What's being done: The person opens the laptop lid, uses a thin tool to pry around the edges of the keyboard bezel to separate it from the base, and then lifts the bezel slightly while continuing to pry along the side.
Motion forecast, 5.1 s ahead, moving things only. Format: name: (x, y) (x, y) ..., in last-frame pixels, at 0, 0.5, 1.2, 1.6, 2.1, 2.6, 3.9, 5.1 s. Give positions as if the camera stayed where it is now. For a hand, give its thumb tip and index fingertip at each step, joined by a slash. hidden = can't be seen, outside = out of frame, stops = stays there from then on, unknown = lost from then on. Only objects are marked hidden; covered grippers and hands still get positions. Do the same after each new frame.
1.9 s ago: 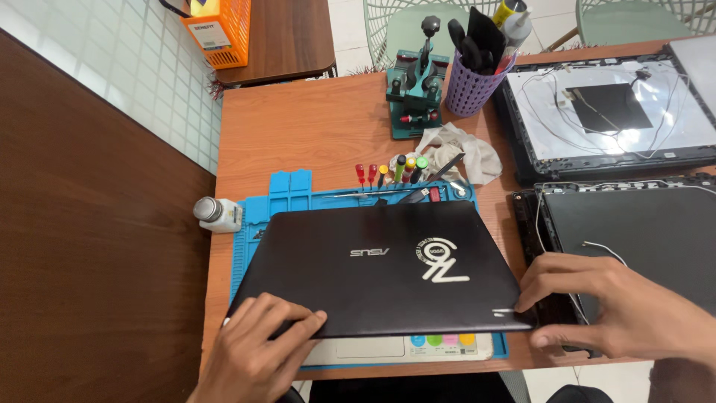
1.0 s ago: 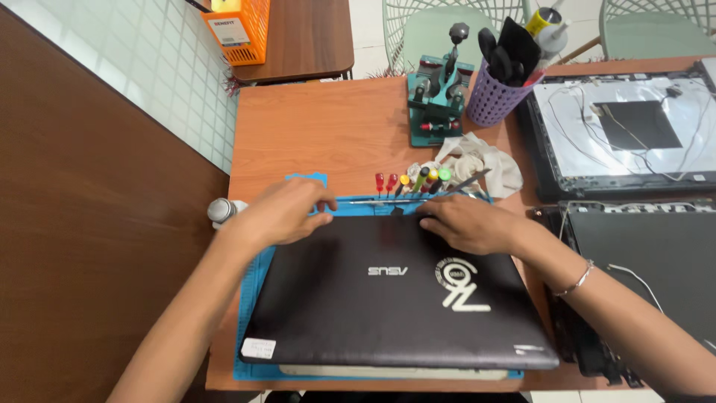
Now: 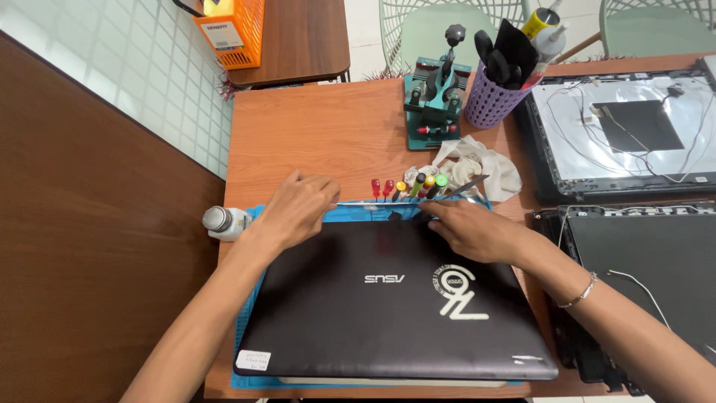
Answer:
ASUS laptop with black lid and gold keyboard deck: (392, 298) (392, 298) (392, 298) (392, 298) (392, 298) (392, 298) (389, 314) (391, 303)
thin metal pry tool: (380, 203) (380, 218) (388, 204) (394, 197) (389, 198) (390, 199) (377, 374) (385, 318)
left hand: (329, 203)/(327, 203) (325, 218)/(317, 215) (367, 211)/(366, 204) (347, 213)/(348, 211) (358, 211)/(349, 198) (337, 191)/(337, 187) (372, 400)/(353, 362) (371, 283)/(351, 296)
right hand: (433, 228)/(421, 202) (430, 228)/(431, 217) (426, 215)/(429, 223) (431, 212)/(435, 219) (430, 211)/(435, 218) (435, 212)/(438, 219) (540, 324)/(534, 288) (459, 330)/(481, 281)

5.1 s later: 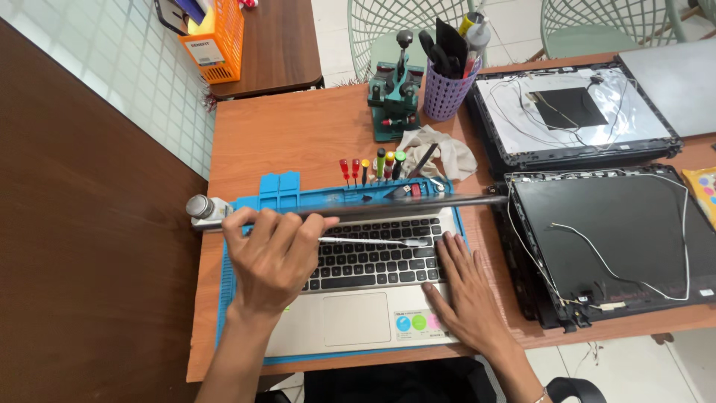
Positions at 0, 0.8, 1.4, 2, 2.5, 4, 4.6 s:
ASUS laptop with black lid and gold keyboard deck: (360, 257) (355, 230) (355, 214) (353, 210) (370, 221) (375, 219) (377, 222)
thin metal pry tool: (345, 241) (330, 163) (323, 106) (326, 92) (257, 222) (234, 297) (235, 339)
left hand: (332, 214)/(314, 222) (328, 136)/(310, 141) (327, 85)/(308, 92) (326, 96)/(306, 93) (245, 237)/(252, 248) (227, 303)/(234, 303) (232, 335)/(231, 348)
right hand: (426, 283)/(443, 238) (418, 257)/(435, 213) (417, 257)/(433, 212) (416, 256)/(432, 212) (421, 244)/(448, 204) (303, 355)/(281, 308) (300, 360)/(286, 317)

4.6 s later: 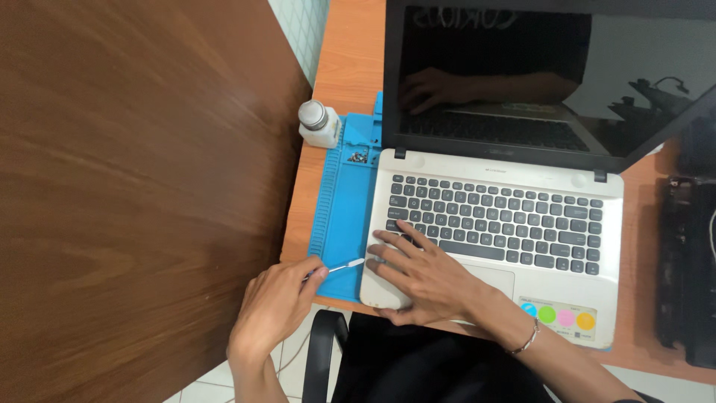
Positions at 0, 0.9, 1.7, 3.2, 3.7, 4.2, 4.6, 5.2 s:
ASUS laptop with black lid and gold keyboard deck: (494, 185) (488, 185) (497, 189) (470, 282) (465, 297) (484, 303) (482, 294) (496, 300)
thin metal pry tool: (322, 272) (341, 255) (368, 216) (290, 318) (266, 322) (312, 283) (314, 272) (316, 281)
left hand: (322, 268)/(315, 279) (363, 268)/(345, 262) (386, 221)/(369, 237) (306, 332)/(311, 325) (280, 339)/(281, 339) (309, 332)/(308, 297) (297, 312)/(303, 278) (255, 303)/(318, 312)
right hand: (382, 312)/(374, 262) (543, 256)/(581, 223) (586, 270)/(617, 256) outside/(650, 397) outside (705, 400)/(652, 379) (699, 375)/(647, 369) outside

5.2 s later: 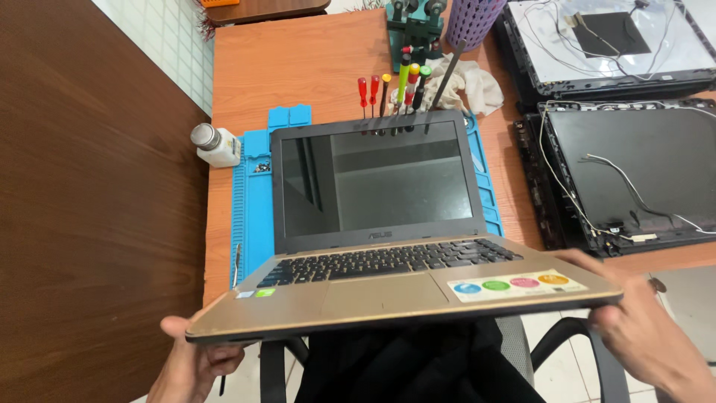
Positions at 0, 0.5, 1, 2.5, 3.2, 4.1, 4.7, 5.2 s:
thin metal pry tool: (235, 280) (229, 277) hidden (329, 325) (335, 349) (332, 351) (326, 359) (333, 356)
left hand: (171, 306)/(248, 313) (167, 310)/(234, 317) (162, 320)/(170, 288) (419, 329)/(413, 307) (429, 347)/(418, 308) (421, 336)/(410, 302) (402, 333)/(402, 301) (406, 328)/(407, 297)
right hand: (594, 302)/(567, 257) (524, 307)/(515, 298) (498, 324)/(504, 304) (502, 317)/(500, 299) (503, 322)/(496, 302) (500, 321)/(494, 301) stops

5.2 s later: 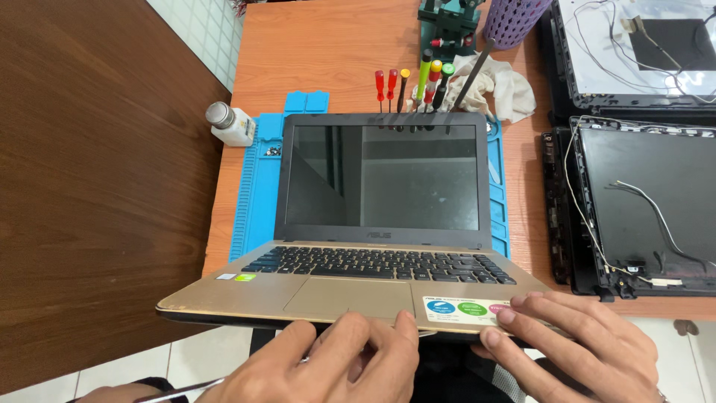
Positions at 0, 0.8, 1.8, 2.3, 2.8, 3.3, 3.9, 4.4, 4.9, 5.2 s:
ASUS laptop with black lid and gold keyboard deck: (379, 243) (383, 242) (376, 246) (375, 253) (377, 252) (376, 270) (373, 277) (373, 272) (368, 257) (368, 220)
thin metal pry tool: (295, 362) (330, 374) (234, 297) (223, 326) (217, 343) (241, 283) (243, 294) (247, 296) (239, 290) (242, 251)
left hand: (378, 344)/(383, 313) (382, 351)/(392, 334) (280, 297)/(289, 261) (228, 240)/(233, 269) (240, 266)/(258, 250) (239, 305)/(246, 268) (246, 318)/(267, 286) (261, 302)/(271, 281) (250, 294)/(261, 272) (254, 252)/(257, 240)
right hand: (489, 347)/(482, 330) (492, 348)/(480, 330) (483, 350)/(496, 331) (564, 380)/(535, 287) (533, 279)/(512, 247) (506, 321)/(498, 279) (499, 337)/(492, 280) (487, 310)/(490, 270) (486, 301)/(490, 261) (480, 257)/(489, 218)

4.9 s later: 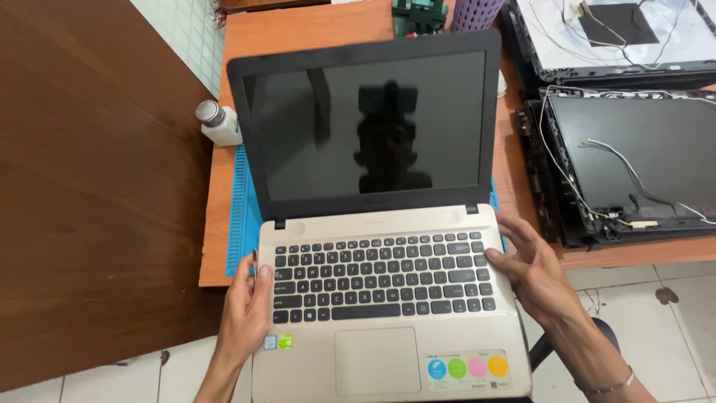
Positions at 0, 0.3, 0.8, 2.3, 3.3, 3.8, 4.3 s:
ASUS laptop with black lid and gold keyboard deck: (376, 224) (372, 190) (375, 154) (373, 148) stops
thin metal pry tool: (254, 266) (255, 230) (268, 186) (289, 146) (293, 150) (324, 146) (327, 144)
left hand: (267, 268)/(273, 250) (267, 228)/(266, 221) (277, 183)/(276, 193) (304, 152)/(298, 143) (332, 150)/(320, 140) (366, 160)/(346, 140) (365, 162)/(343, 139)
right hand: (488, 251)/(487, 218) (478, 213)/(482, 178) (470, 182)/(477, 152) (388, 165)/(414, 138) stops

